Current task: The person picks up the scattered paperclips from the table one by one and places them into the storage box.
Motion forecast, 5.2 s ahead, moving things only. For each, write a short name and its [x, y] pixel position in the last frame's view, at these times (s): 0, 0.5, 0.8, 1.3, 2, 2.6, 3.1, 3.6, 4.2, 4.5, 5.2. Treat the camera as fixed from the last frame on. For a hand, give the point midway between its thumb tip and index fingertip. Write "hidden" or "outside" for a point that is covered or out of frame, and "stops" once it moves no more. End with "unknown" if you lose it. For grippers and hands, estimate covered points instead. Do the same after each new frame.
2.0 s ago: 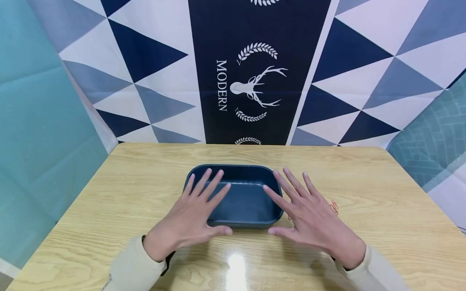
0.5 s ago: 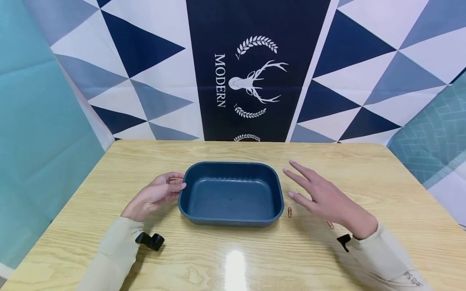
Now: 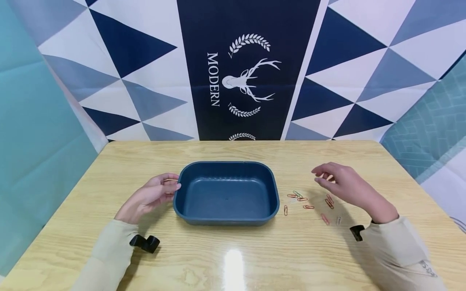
pink paperclip: [329, 197] [329, 196] [329, 196] [329, 196] [328, 195] [327, 196] [314, 177] [290, 170] [248, 169] [245, 172] [244, 201]
right hand: [322, 177] [338, 197] [338, 200] [337, 200] [336, 198] [334, 196] [320, 178] [297, 167] [255, 164] [250, 167] [256, 163]

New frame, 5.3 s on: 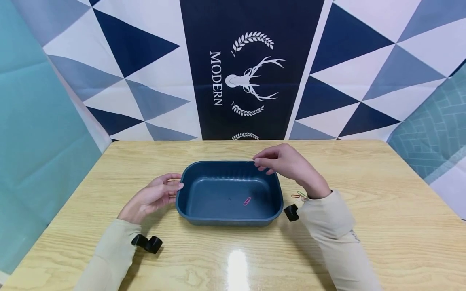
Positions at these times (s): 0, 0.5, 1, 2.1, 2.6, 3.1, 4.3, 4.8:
red paperclip: [334, 204] [334, 204] [334, 204] hidden [331, 202] [332, 192] [318, 178] [305, 171]
right hand: [263, 161] [283, 163] [320, 174] unknown

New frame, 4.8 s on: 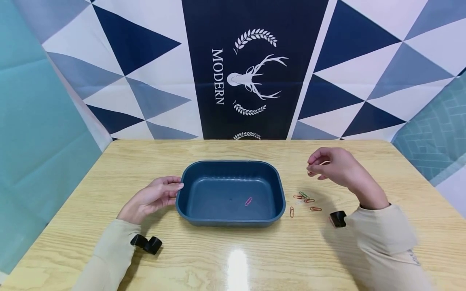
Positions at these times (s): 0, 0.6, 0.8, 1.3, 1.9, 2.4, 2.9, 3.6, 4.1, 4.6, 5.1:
red paperclip: [309, 171] [275, 164] [267, 160] [251, 167] [255, 173] [258, 176] [248, 196] stops
right hand: [315, 168] [283, 158] [274, 157] [259, 164] [262, 172] [266, 174] [266, 169] [282, 167] [311, 179] [321, 192] unknown

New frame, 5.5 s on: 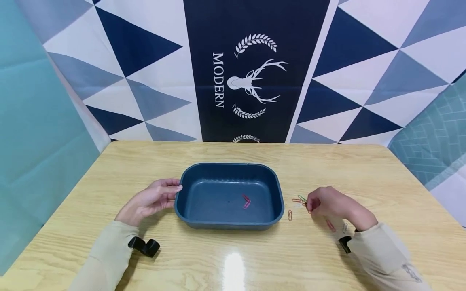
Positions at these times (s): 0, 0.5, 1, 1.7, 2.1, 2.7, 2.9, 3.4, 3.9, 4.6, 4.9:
red paperclip: [310, 211] [312, 207] [315, 200] [310, 182] [292, 175] [265, 173] [261, 173] [254, 198] stops
right hand: [319, 214] [320, 211] [323, 203] [317, 181] [299, 174] [273, 171] [269, 173] [268, 172] [266, 175] [284, 177] [295, 188]

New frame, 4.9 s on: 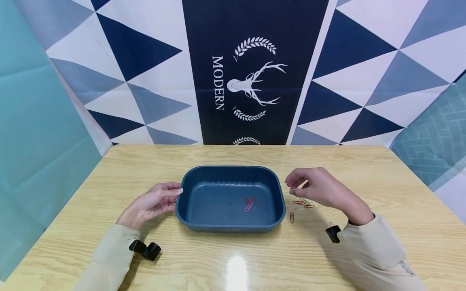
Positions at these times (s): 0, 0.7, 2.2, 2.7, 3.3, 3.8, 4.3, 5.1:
red paperclip: [292, 217] [290, 215] [299, 198] [296, 186] [276, 179] [255, 175] [248, 178] [230, 202]
right hand: [296, 190] [298, 219] [306, 201] [305, 188] [285, 181] [264, 177] [257, 179] [257, 177]

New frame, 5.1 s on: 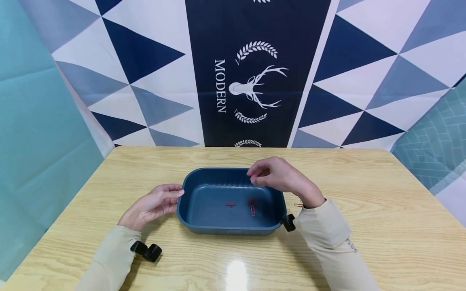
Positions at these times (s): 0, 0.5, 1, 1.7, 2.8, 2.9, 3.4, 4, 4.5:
red paperclip: [310, 209] [310, 209] [310, 209] [310, 209] [308, 208] [307, 207] [309, 207] [309, 201] [311, 192]
right hand: [258, 179] [258, 181] [277, 181] [310, 201] [318, 211] [318, 211] [320, 210] [320, 205] [319, 195]

